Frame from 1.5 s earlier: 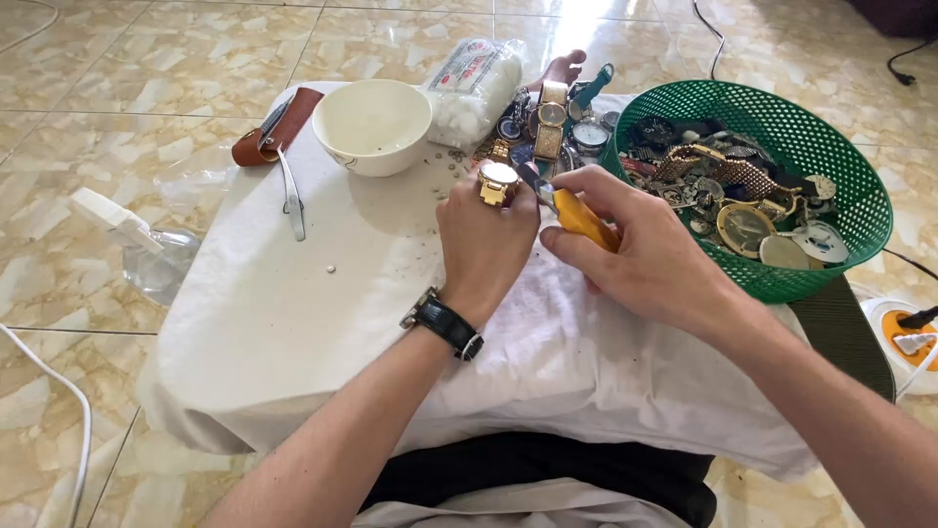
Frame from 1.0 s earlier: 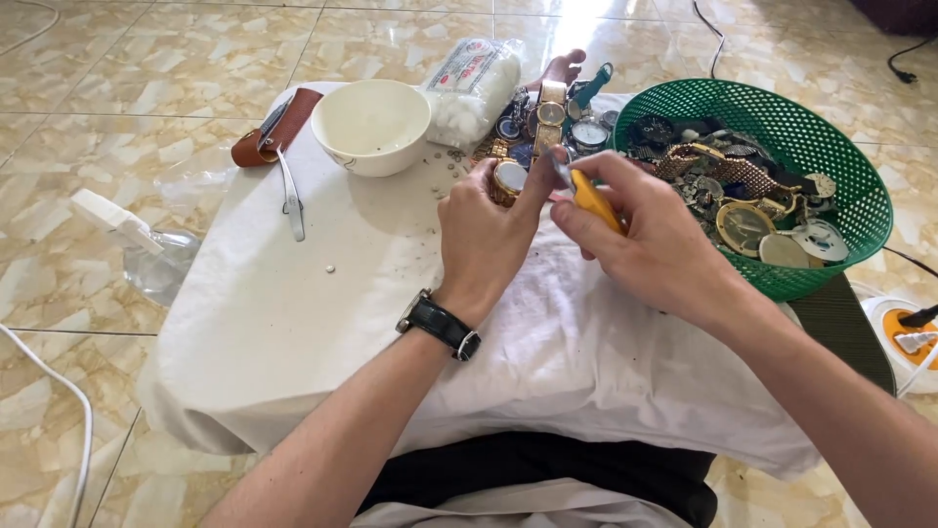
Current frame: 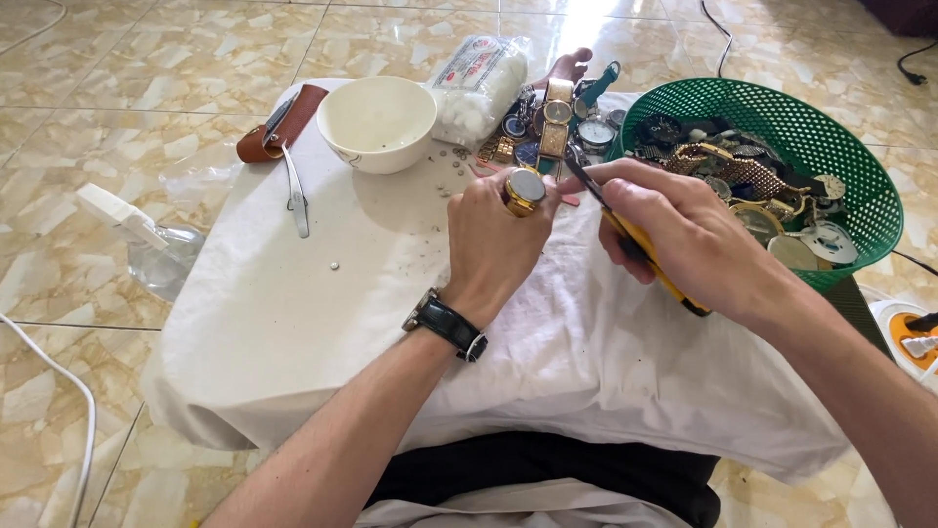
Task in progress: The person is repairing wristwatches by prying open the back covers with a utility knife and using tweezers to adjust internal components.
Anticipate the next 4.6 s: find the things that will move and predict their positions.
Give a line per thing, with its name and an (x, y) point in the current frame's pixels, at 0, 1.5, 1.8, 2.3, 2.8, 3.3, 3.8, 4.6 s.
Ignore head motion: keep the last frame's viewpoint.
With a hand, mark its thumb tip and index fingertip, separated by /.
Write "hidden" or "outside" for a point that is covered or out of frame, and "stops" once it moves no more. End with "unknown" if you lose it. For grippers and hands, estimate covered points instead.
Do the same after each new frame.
yellow and black utility knife: (635, 239) hidden (580, 236) (595, 248) (610, 262) (626, 276) (630, 236) (611, 233)
left hand: (557, 183)/(543, 213) (540, 195)/(525, 222) (527, 195)/(515, 225) (524, 199)/(515, 226) (521, 198)/(526, 213) (526, 201)/(519, 214) (570, 195)/(563, 164) (557, 166)/(514, 133)
right hand: (611, 184)/(555, 194) (550, 223)/(533, 169) (531, 225)/(519, 167) (536, 222)/(519, 160) (533, 215)/(518, 153) (551, 204)/(536, 149) (559, 180)/(575, 199) (572, 169)/(549, 156)

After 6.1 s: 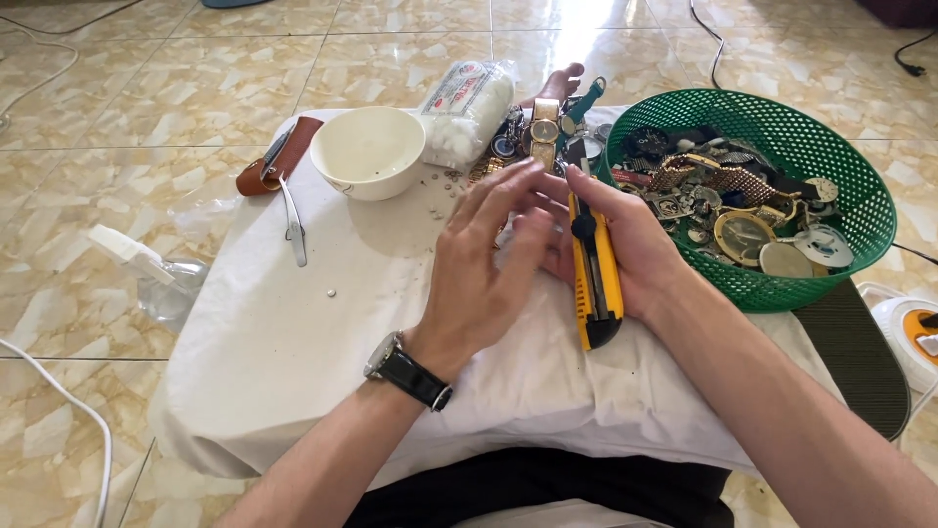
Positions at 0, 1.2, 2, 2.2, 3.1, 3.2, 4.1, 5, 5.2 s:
gold metal-band wristwatch: hidden (501, 226) (498, 189) (491, 188) (499, 173) (499, 170) (513, 186) (498, 185) (500, 188)
yellow and black utility knife: (591, 257) (578, 248) (581, 259) (579, 261) (582, 272) (583, 274) (575, 281) (613, 258) (610, 258)
left hand: (539, 214)/(542, 169) (517, 260)/(487, 213) (501, 202)/(487, 162) (501, 201)/(492, 159) (503, 186)/(500, 161) (498, 179)/(501, 159) (547, 215)/(553, 232) (534, 196)/(520, 242) (518, 218)/(546, 223)
right hand: (573, 173)/(527, 177) (567, 175)/(534, 169) (559, 181)/(519, 174) (555, 183)/(518, 174) (558, 176)/(517, 181) (552, 187)/(510, 182) (523, 216)/(527, 222) (580, 178)/(538, 211) (561, 172)/(558, 264)

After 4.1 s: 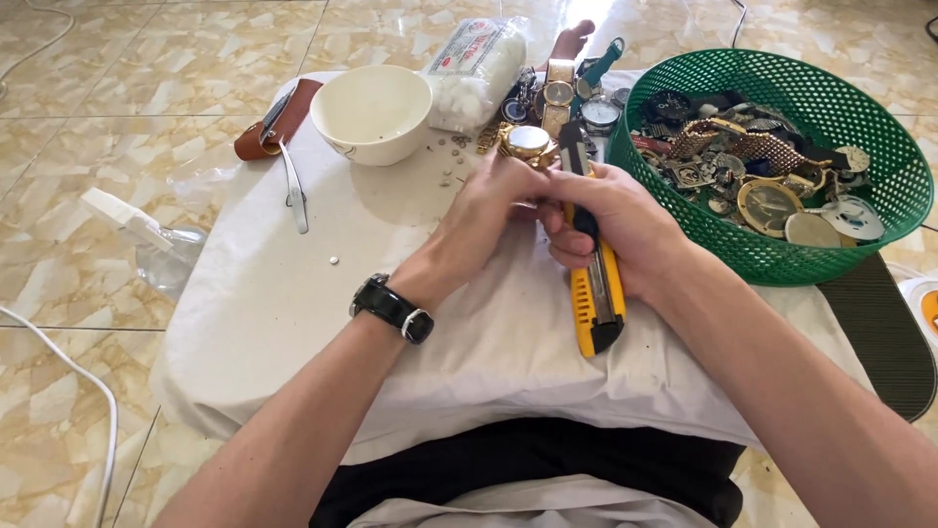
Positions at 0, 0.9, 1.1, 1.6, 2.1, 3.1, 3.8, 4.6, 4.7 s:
gold metal-band wristwatch: (528, 144) (511, 142) (513, 146) (529, 171) (524, 176) (526, 179) (524, 178) (529, 170) (525, 185)
yellow and black utility knife: (589, 249) (632, 223) (630, 221) (629, 247) (618, 251) (631, 264) (623, 271) (635, 243) (641, 243)
left hand: (564, 174)/(568, 194) (550, 152)/(533, 206) (532, 178)/(561, 186) (532, 206)/(500, 225) (526, 203)/(493, 229) (530, 211)/(492, 223) (526, 210)/(494, 225) (572, 190)/(559, 180) (576, 195)/(549, 168)
right hand: (536, 179)/(540, 186) (600, 135)/(554, 173) (580, 128)/(573, 229) (551, 188)/(514, 133) (551, 198)/(517, 143) (551, 207)/(516, 150) (544, 202)/(518, 150) (569, 181)/(528, 139) (574, 176)/(532, 140)

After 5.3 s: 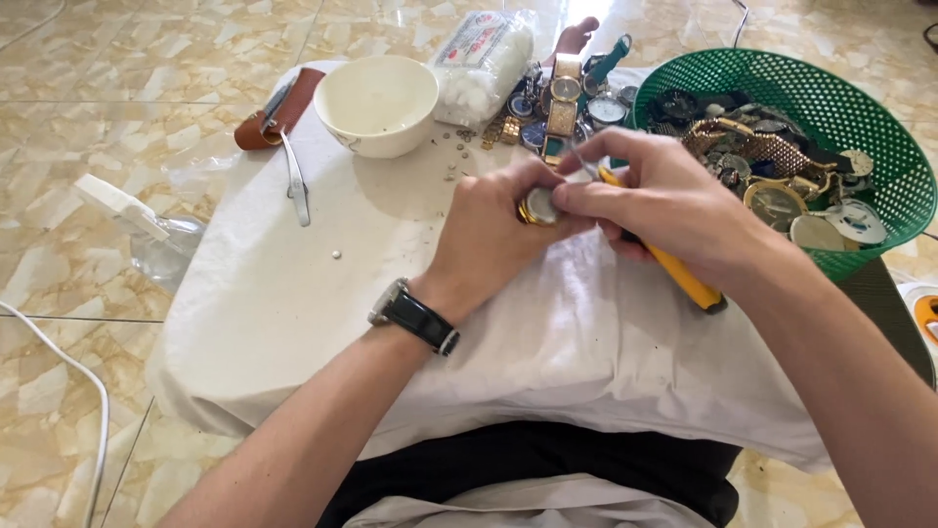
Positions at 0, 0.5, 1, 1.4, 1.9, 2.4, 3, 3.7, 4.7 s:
gold metal-band wristwatch: (539, 207) (533, 194) (538, 151) (542, 171) (543, 165) (545, 170) (534, 151) (522, 149) (530, 147)
yellow and black utility knife: (652, 246) (637, 247) (631, 239) (628, 245) (625, 237) (615, 237) (619, 215) (611, 220) (628, 227)
left hand: (595, 220)/(573, 192) (589, 211)/(528, 150) (530, 154)/(534, 133) (551, 186)/(545, 161) (547, 167)/(555, 212) (541, 166)/(548, 211) (563, 189)/(555, 164) (534, 178)/(532, 162) (557, 174)/(546, 161)
right hand: (554, 194)/(554, 183) (541, 190)/(530, 180) (555, 162)/(557, 183) (545, 159)/(557, 183) (549, 135)/(553, 167) (538, 144)/(558, 157) (543, 146)/(551, 138) (541, 152)/(541, 141) (557, 142)/(563, 172)

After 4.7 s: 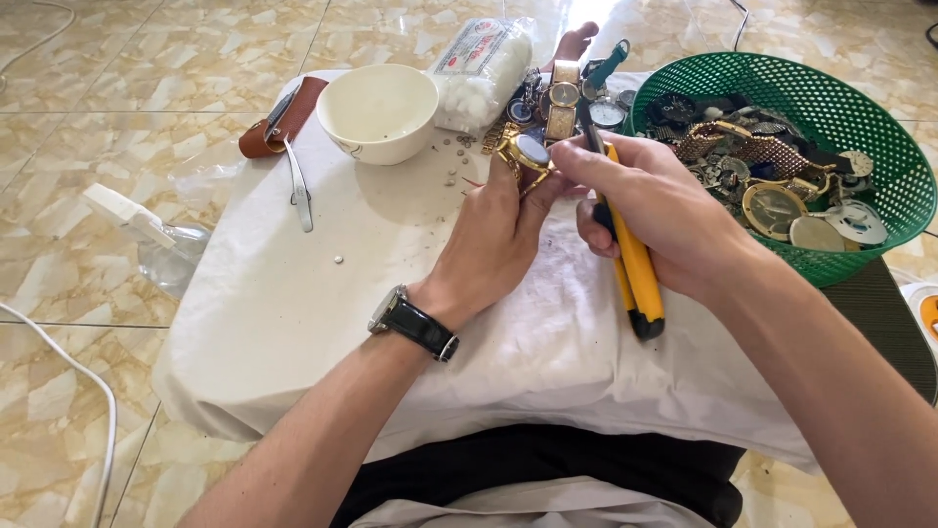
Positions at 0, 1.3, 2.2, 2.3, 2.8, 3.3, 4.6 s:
gold metal-band wristwatch: (528, 154) (549, 168) (539, 169) (542, 169) (529, 155) (512, 149) (568, 162)
yellow and black utility knife: (624, 232) (665, 251) (652, 269) (650, 271) (643, 281) (591, 223) hidden
left hand: (554, 180)/(544, 167) (572, 194)/(545, 199) (558, 194)/(551, 183) (561, 196)/(554, 171) (552, 180)/(547, 169) (544, 168)/(525, 173) (550, 165)/(537, 172)
right hand: (554, 149)/(560, 178) (586, 193)/(543, 138) (569, 193)/(538, 143) (570, 199)/(539, 143) (572, 173)/(546, 133) (566, 241)/(585, 167) (572, 170)/(564, 164)

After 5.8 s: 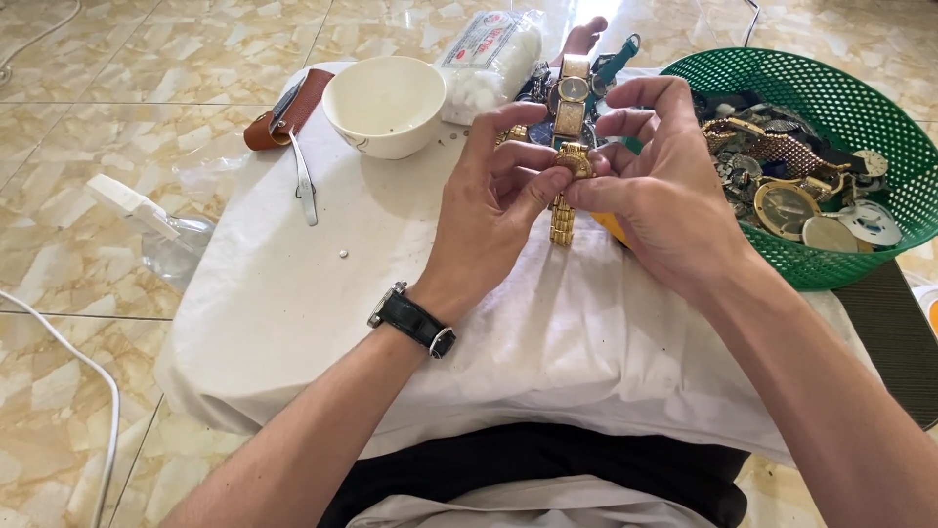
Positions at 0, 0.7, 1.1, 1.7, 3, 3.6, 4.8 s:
right hand: (571, 202)/(614, 106) (573, 201)/(619, 60) (573, 205)/(621, 52) (571, 197)/(626, 43) (572, 200)/(623, 64) (572, 207)/(619, 68) (585, 148)/(604, 136)

